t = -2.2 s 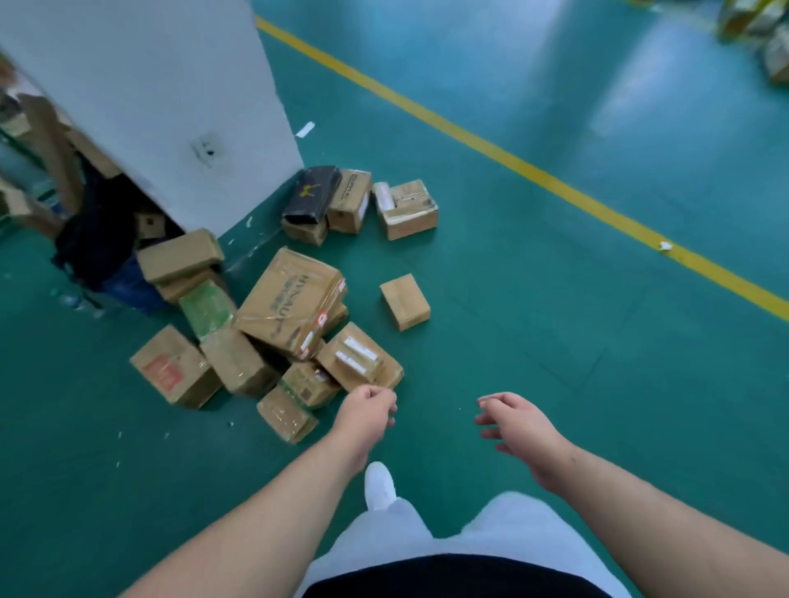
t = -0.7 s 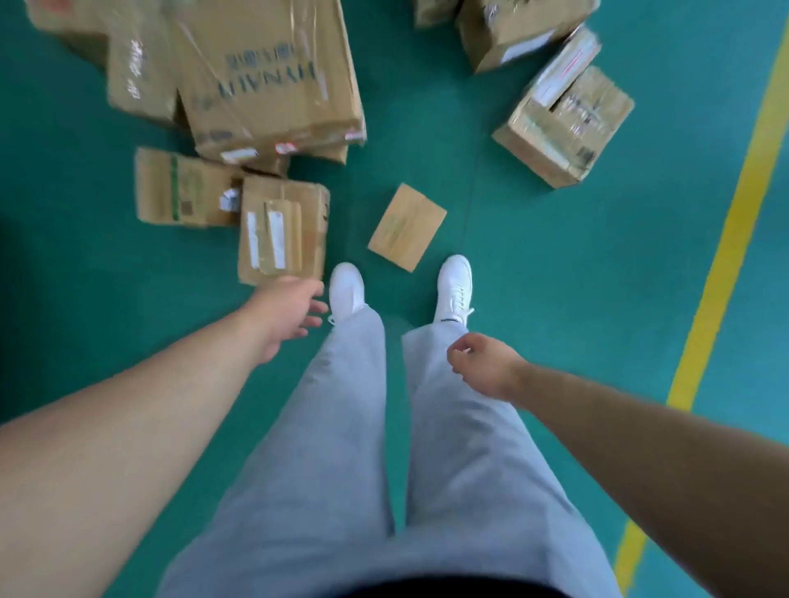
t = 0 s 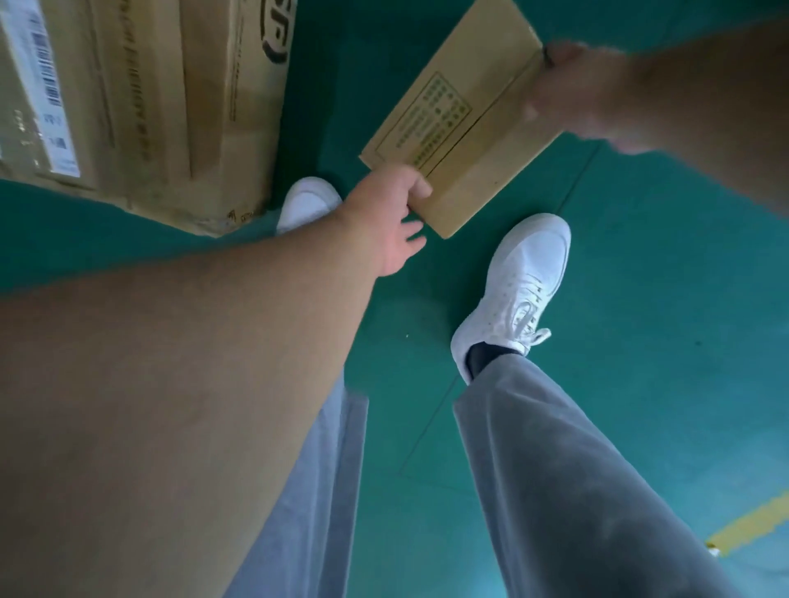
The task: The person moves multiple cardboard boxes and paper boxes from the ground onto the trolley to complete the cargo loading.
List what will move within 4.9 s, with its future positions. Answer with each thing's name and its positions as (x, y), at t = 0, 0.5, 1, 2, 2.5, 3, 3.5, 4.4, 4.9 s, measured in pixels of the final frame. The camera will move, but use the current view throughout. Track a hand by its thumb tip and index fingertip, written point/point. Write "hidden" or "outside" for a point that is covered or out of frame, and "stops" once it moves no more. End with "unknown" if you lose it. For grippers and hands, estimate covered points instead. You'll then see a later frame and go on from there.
cardboard box with green stripe and pattern: (509, 144) (580, 165) hidden outside outside outside outside outside outside

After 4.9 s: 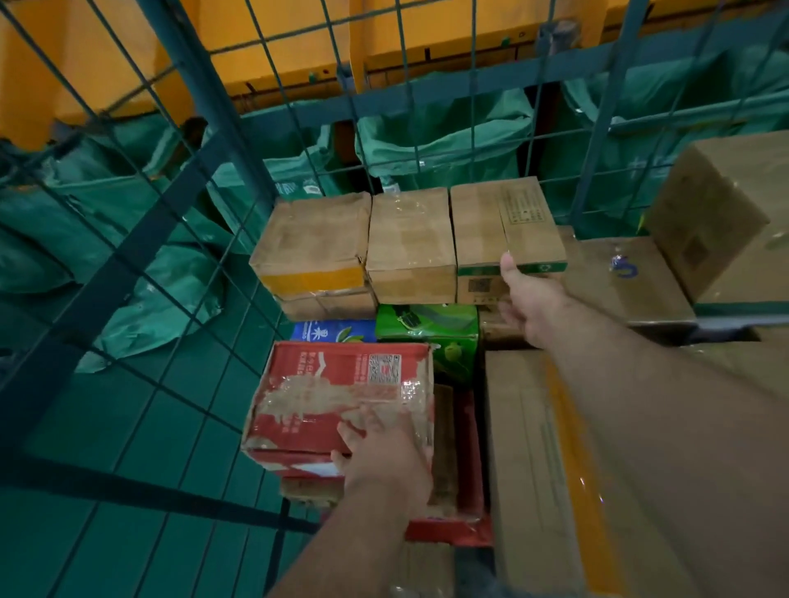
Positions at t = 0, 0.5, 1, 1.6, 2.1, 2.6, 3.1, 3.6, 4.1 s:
cardboard box with green stripe and pattern: (505, 238) (526, 264) stops
left hand: (412, 448)/(404, 408) (446, 485)/(417, 441) unknown
right hand: (491, 254)/(518, 282) outside unknown

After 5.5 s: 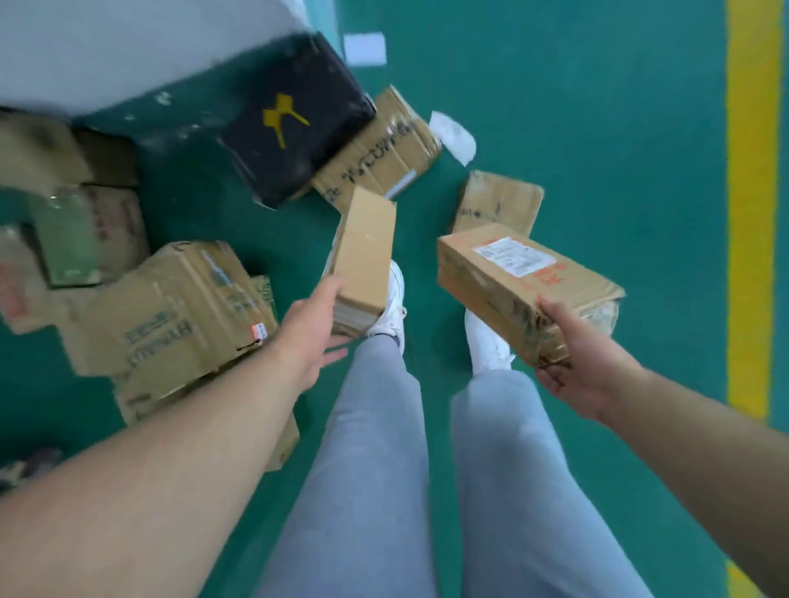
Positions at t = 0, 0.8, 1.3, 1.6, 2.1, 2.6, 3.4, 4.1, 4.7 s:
narrow cardboard box with white tape: (361, 260) outside outside outside outside outside outside outside outside
long cardboard box with shipping label and red print: (528, 291) outside outside outside outside outside outside outside outside
left hand: (348, 279)/(354, 299) outside outside outside outside outside outside outside outside
right hand: (534, 299)/(544, 317) outside outside outside outside outside outside outside outside

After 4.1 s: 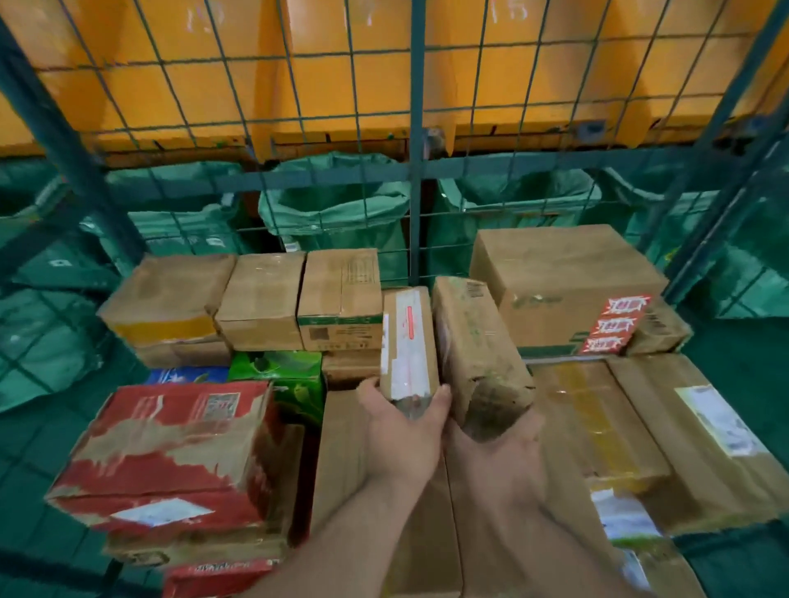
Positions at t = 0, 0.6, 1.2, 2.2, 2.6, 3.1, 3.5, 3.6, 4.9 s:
narrow cardboard box with white tape: (408, 348) (408, 313) (406, 303) (409, 321) stops
long cardboard box with shipping label and red print: (480, 355) (472, 327) (461, 313) (464, 332) stops
left hand: (443, 387)/(384, 378) (435, 336)/(389, 332) (417, 343)/(395, 345) unknown
right hand: (442, 413)/(510, 417) (459, 348)/(458, 367) (449, 352)/(440, 360) unknown

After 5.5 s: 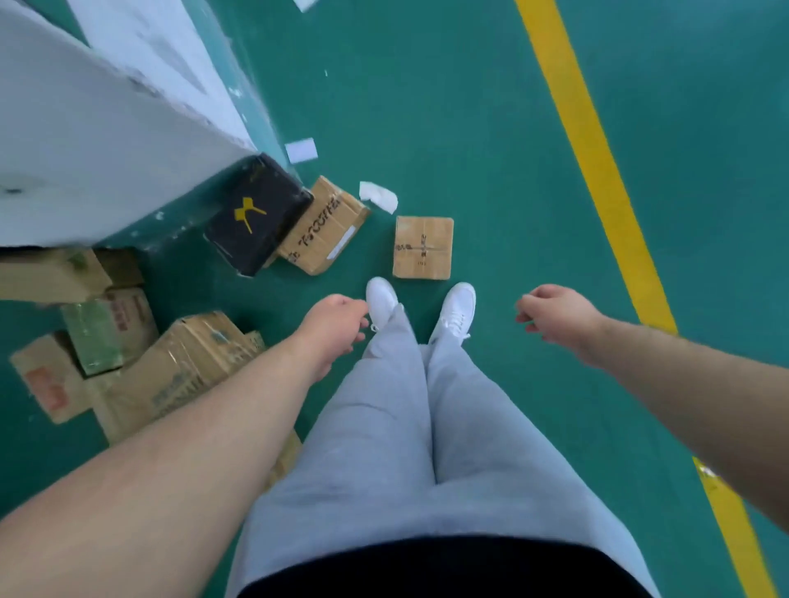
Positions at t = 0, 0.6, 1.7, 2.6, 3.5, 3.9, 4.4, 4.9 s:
flat square cardboard box with black lettering: (423, 248) (423, 248) (227, 325) outside outside outside outside outside
left hand: (362, 305)/(365, 311) (392, 276)/(395, 277) (235, 453)/(233, 416) outside outside outside outside outside
right hand: (522, 304)/(518, 312) (448, 280)/(458, 272) (291, 327)/(294, 296) outside outside outside outside outside

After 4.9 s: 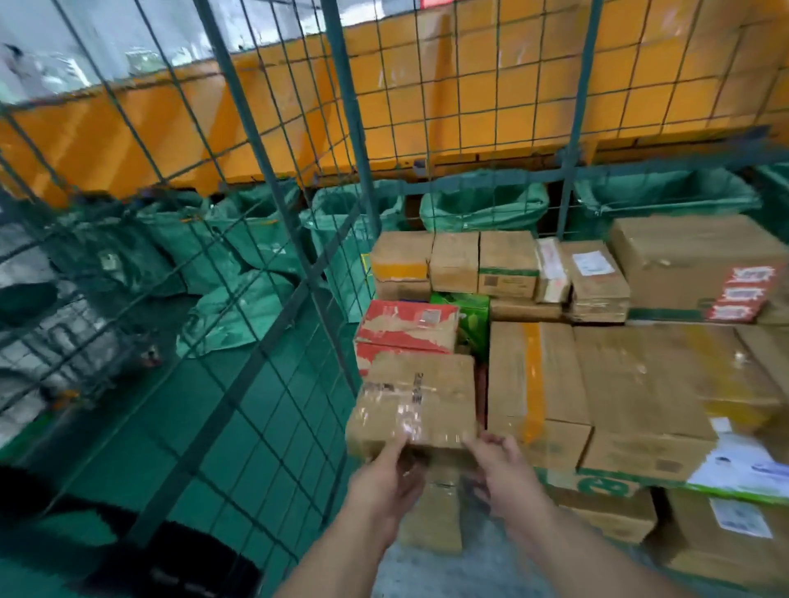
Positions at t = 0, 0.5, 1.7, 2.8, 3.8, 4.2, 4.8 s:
flat square cardboard box with black lettering: (413, 404) (397, 314) (422, 301) hidden hidden hidden hidden
left hand: (410, 434)/(413, 448) (395, 339)/(396, 352) (588, 545)/(588, 551) unknown
right hand: (461, 431)/(471, 437) (431, 340)/(442, 344) (684, 592)/(670, 596) unknown

